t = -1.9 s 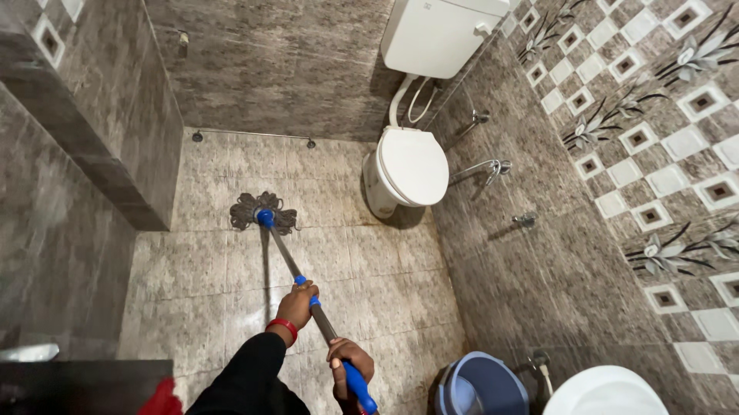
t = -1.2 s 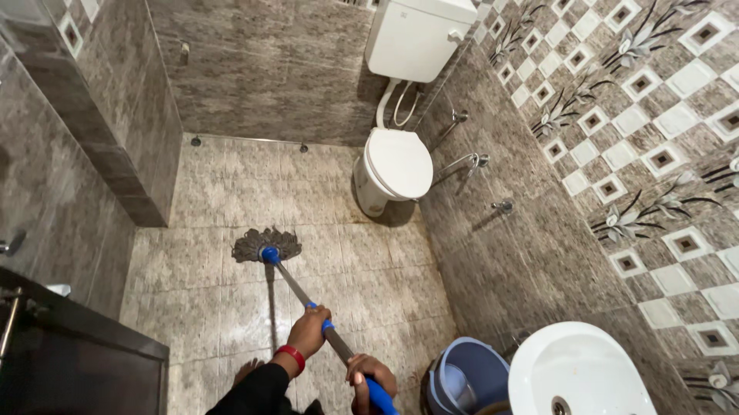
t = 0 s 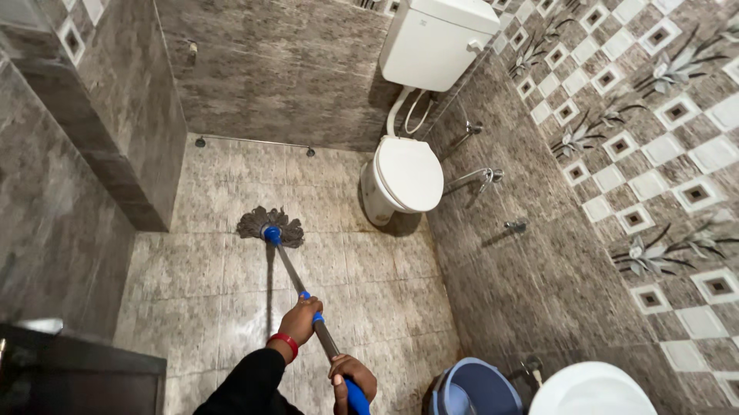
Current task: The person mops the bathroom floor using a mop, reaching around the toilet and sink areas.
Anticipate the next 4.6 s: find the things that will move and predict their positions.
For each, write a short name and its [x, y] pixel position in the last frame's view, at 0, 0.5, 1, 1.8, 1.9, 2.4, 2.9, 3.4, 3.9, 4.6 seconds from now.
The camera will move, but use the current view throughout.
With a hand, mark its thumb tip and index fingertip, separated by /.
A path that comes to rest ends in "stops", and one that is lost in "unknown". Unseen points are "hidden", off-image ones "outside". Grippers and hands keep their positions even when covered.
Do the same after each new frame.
string mop with blue and steel handle: [298, 285] [319, 334] [309, 311] [306, 317] [309, 330] [312, 367] [297, 323] [288, 329] [298, 394] [297, 365]
left hand: [313, 315]/[318, 313] [337, 362]/[342, 355] [331, 345]/[336, 341] [320, 348]/[326, 343] [327, 360]/[333, 353] [334, 390]/[339, 386] [319, 354]/[326, 353] [307, 360]/[313, 357] [324, 413]/[330, 408] [323, 389]/[329, 385]
right hand: [338, 376]/[337, 376] outside [376, 406]/[372, 410] outside outside outside outside outside outside outside

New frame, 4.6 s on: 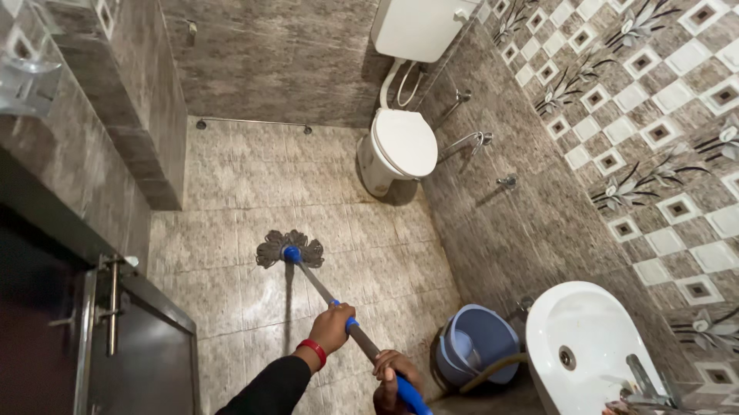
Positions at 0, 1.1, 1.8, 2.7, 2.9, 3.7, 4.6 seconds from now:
string mop with blue and steel handle: [326, 295] [343, 325] [329, 255] [341, 327] [347, 331] [321, 268] [344, 355]
left hand: [346, 323]/[351, 319] [359, 350]/[365, 345] [344, 285]/[350, 283] [371, 344]/[374, 343] [372, 352]/[378, 350] [338, 300]/[345, 295] [374, 376]/[377, 375]
right hand: [389, 371]/[385, 371] outside [384, 319]/[382, 317] [447, 397]/[442, 395] [452, 405]/[446, 403] [390, 340]/[387, 337] outside

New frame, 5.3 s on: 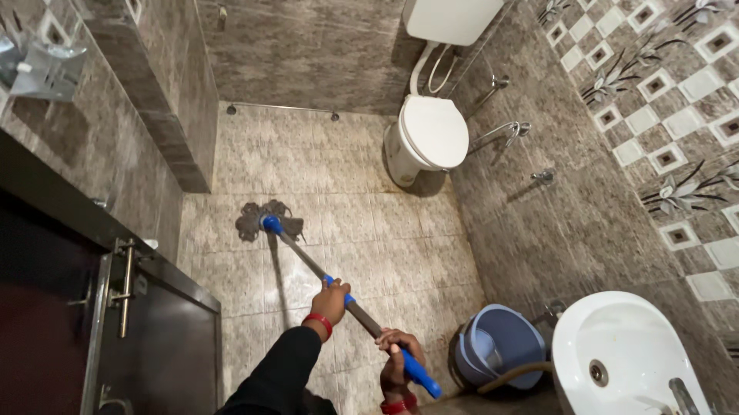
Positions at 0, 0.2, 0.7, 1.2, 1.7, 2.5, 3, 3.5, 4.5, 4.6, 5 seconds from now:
string mop with blue and steel handle: [319, 272] [318, 278] [345, 374] [346, 388] [303, 308] [376, 400] [400, 361] [389, 299] [427, 383] [426, 361] [426, 288]
left hand: [339, 298]/[346, 293] [341, 302]/[347, 298] [382, 394]/[382, 390] outside/[384, 413] [330, 337]/[331, 329] outside/[413, 411] [420, 395]/[426, 389] [394, 333]/[401, 326] outside/[440, 407] [431, 395]/[438, 388] [426, 323]/[428, 319]
right hand: [394, 345]/[391, 340] [385, 358]/[383, 353] outside outside [380, 402]/[376, 396] outside outside [441, 405]/[441, 397] outside outside [470, 386]/[471, 380]

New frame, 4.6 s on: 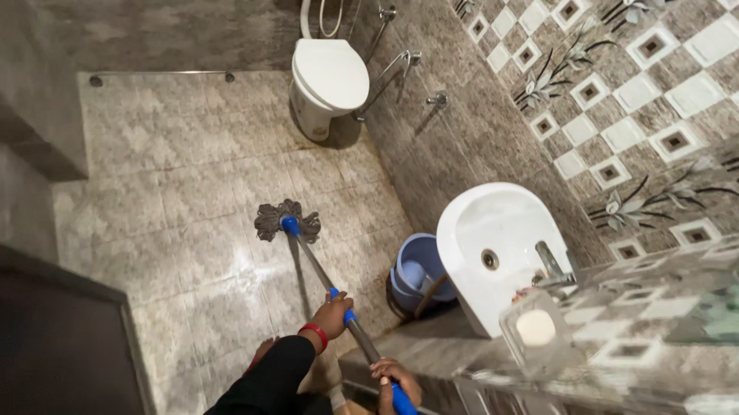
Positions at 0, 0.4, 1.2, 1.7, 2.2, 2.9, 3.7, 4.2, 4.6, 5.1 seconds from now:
string mop with blue and steel handle: [326, 282] [321, 218] [349, 288] [358, 272] [349, 214] [362, 289] [364, 236] [364, 248] [343, 307] [313, 262]
left hand: [345, 315]/[351, 307] [335, 254]/[338, 250] [364, 324]/[367, 314] [373, 308]/[375, 302] [353, 256]/[360, 248] [374, 327]/[380, 313] [370, 278]/[377, 269] [371, 286]/[374, 280] [367, 345]/[366, 340] [332, 301]/[334, 289]
right hand: [386, 374]/[383, 373] [361, 290]/[361, 285] [403, 385]/[400, 383] [417, 354]/[415, 350] [376, 281]/[374, 277] [410, 387]/[408, 386] [398, 312]/[398, 307] [402, 327]/[402, 319] [430, 413]/[423, 397] [374, 351]/[370, 338]

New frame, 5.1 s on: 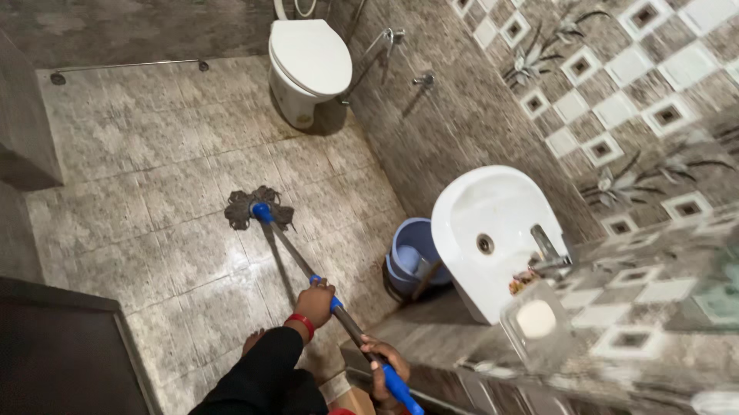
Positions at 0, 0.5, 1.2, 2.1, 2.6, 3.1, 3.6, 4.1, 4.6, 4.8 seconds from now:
string mop with blue and steel handle: [307, 270] [284, 219] [281, 329] [217, 241] [222, 312] [217, 336] [159, 261] [177, 309] [201, 350] [188, 327]
left hand: [329, 306]/[331, 293] [302, 251]/[304, 242] [314, 349]/[315, 339] [253, 267]/[254, 258] [266, 328]/[264, 317] [266, 348]/[262, 336] [208, 283]/[203, 269] [231, 318]/[224, 305] [253, 360]/[247, 344] [236, 338]/[231, 325]
right hand: [375, 361]/[371, 347] [327, 293]/[324, 283] outside/[367, 408] [268, 323]/[263, 316] [309, 405]/[302, 396] outside/[304, 409] [231, 336]/[222, 328] [268, 395]/[259, 385] outside [286, 406]/[278, 402]

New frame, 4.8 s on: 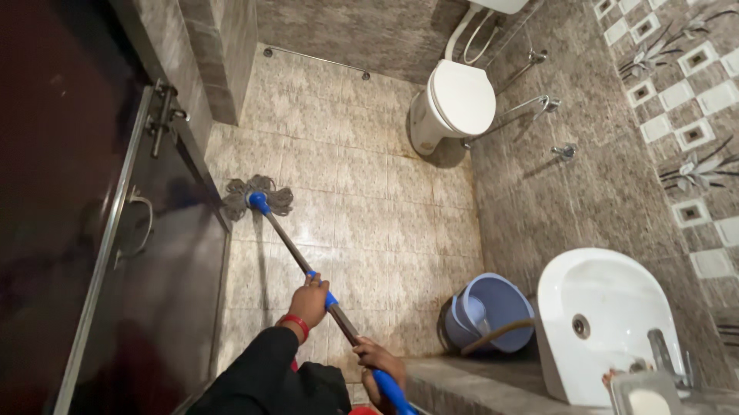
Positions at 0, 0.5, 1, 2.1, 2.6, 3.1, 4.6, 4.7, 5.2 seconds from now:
string mop with blue and steel handle: [305, 266] [294, 208] [307, 256] [330, 211] [332, 245] [367, 303] [383, 300] [388, 308] [406, 244]
left hand: [324, 297]/[325, 285] [311, 242]/[312, 233] [322, 285]/[325, 277] [339, 243]/[343, 238] [346, 285]/[348, 267] [380, 346]/[384, 328] [394, 355]/[396, 326] [392, 363]/[399, 335] [405, 293]/[410, 270]
right hand: [366, 371]/[362, 364] [351, 288]/[345, 280] [366, 364]/[360, 351] [367, 293]/[367, 287] [374, 349]/[373, 336] outside outside outside [415, 336]/[422, 331]

